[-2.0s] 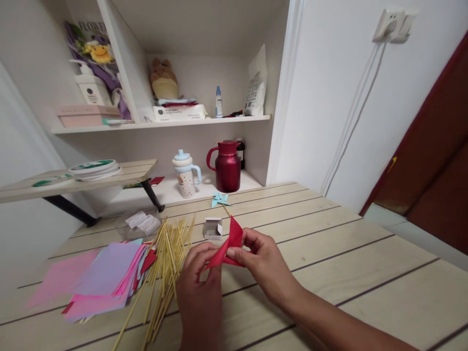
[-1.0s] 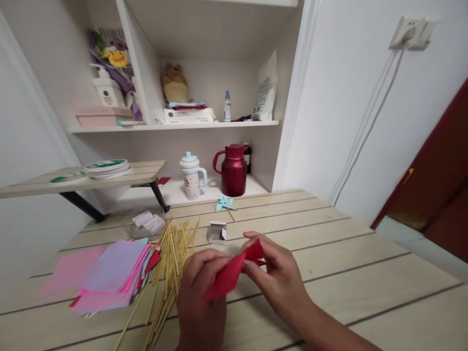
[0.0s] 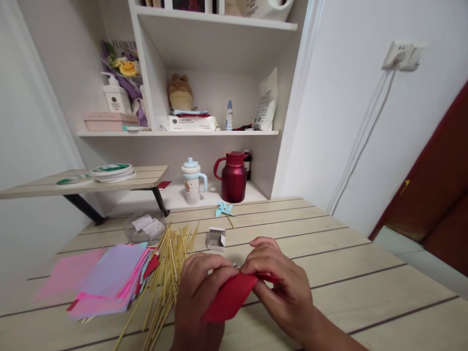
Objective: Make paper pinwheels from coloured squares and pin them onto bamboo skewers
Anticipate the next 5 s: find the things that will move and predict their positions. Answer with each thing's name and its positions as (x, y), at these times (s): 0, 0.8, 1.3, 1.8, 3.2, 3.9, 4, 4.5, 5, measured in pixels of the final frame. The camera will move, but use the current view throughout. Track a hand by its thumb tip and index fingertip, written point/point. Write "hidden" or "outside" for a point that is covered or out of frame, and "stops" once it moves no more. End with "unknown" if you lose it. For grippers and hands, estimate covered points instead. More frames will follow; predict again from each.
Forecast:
red paper pinwheel: (238, 291) (242, 294) (247, 262) (273, 228) (257, 250) (258, 248) (258, 248) (257, 252) (252, 255)
bamboo skewer: (134, 311) (134, 311) (134, 311) (134, 311) (136, 307) (118, 339) outside (121, 344) (136, 300)
left hand: (230, 281)/(238, 278) (228, 282)/(239, 278) (226, 272)/(233, 255) (170, 242)/(173, 229) (130, 330)/(128, 339) outside outside outside (135, 321)/(136, 322)
right hand: (254, 273)/(244, 276) (249, 273)/(243, 279) (255, 253)/(253, 262) (275, 225)/(272, 224) (258, 249)/(257, 250) (260, 248)/(258, 249) (259, 248)/(257, 249) (257, 252)/(256, 255) (253, 253)/(252, 256)

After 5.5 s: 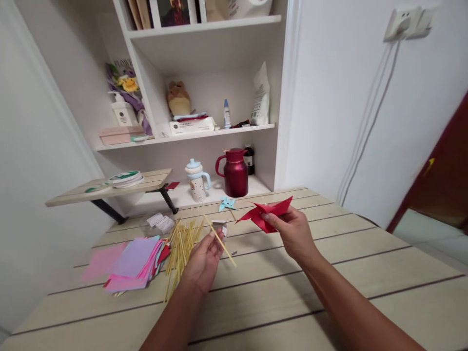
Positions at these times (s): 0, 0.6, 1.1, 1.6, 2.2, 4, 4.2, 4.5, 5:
red paper pinwheel: (263, 214) (251, 230) (252, 227) (248, 232) (239, 253) (240, 255) (241, 259) (245, 259) (244, 262)
bamboo skewer: (219, 240) (222, 275) (209, 249) (215, 239) hidden (233, 251) (228, 248) stops
left hand: (214, 235)/(216, 233) (221, 247)/(225, 244) (217, 241)/(220, 245) (217, 240)/(222, 240) unknown
right hand: (262, 213)/(262, 212) (250, 228)/(250, 228) (251, 227)/(252, 225) (249, 230)/(249, 231) (251, 241)/(242, 242) (247, 242)/(243, 245) (247, 243)/(244, 246) stops

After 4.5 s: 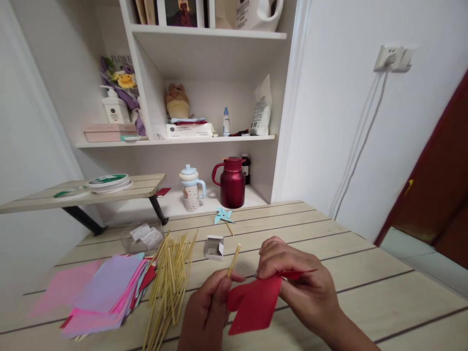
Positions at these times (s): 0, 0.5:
left hand: (229, 276)/(239, 286) (231, 285)/(236, 275)

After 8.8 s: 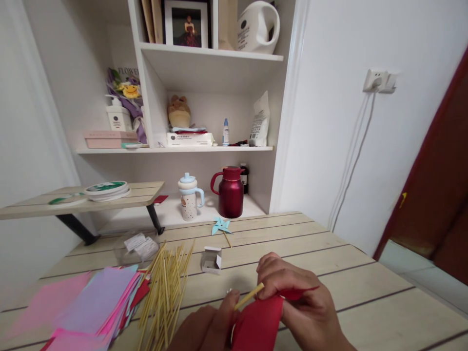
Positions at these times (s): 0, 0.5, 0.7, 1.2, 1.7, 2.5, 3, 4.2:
red paper pinwheel: (262, 319) (254, 318) (244, 300) (241, 308) (244, 307) (247, 307) stops
bamboo skewer: hidden (226, 287) (191, 269) (212, 278) (232, 291) (231, 293) stops
right hand: (260, 296)/(262, 301) (257, 288)/(257, 297) (250, 287)/(249, 295) (249, 287)/(246, 293) (253, 289)/(250, 292) (255, 287)/(251, 290) (256, 286)/(254, 289) (255, 286)/(254, 292)

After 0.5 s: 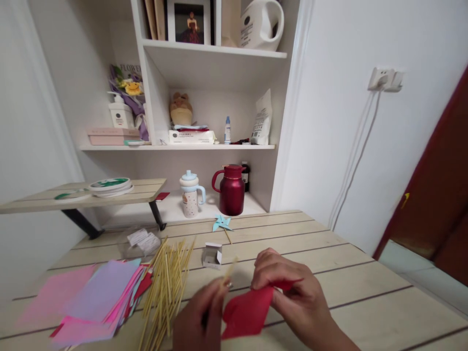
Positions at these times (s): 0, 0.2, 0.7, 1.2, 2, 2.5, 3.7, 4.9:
red paper pinwheel: (252, 307) (243, 292) (240, 299) (243, 298) (245, 297) (248, 297) (248, 296) (250, 301)
bamboo skewer: (226, 279) (192, 262) (213, 271) (232, 283) (231, 285) (233, 288) stops
left hand: (218, 282)/(221, 279) (200, 266)/(201, 261) (215, 276)/(218, 269) (225, 297)/(235, 283) (221, 300)/(228, 283) (218, 305)/(228, 285) (220, 306)/(227, 284) (226, 311)/(232, 287)
right hand: (255, 281)/(255, 289) (248, 279)/(248, 287) (248, 279)/(245, 285) (251, 281)/(249, 284) (254, 279)/(250, 282) (254, 278)/(252, 281) (254, 278)/(253, 284) (255, 281)/(253, 287)

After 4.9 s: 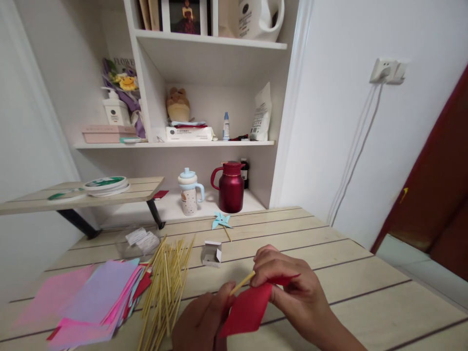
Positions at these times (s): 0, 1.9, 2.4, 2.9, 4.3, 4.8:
red paper pinwheel: (251, 304) (253, 309) (253, 303) (255, 306) (241, 274) (239, 274)
bamboo skewer: (235, 289) hidden hidden (227, 283) (212, 277) (211, 286)
right hand: (256, 283)/(254, 289) (256, 284)/(256, 290) (257, 282)/(258, 290) (260, 284)/(259, 291) (236, 276)/(235, 267) (235, 280)/(235, 265)

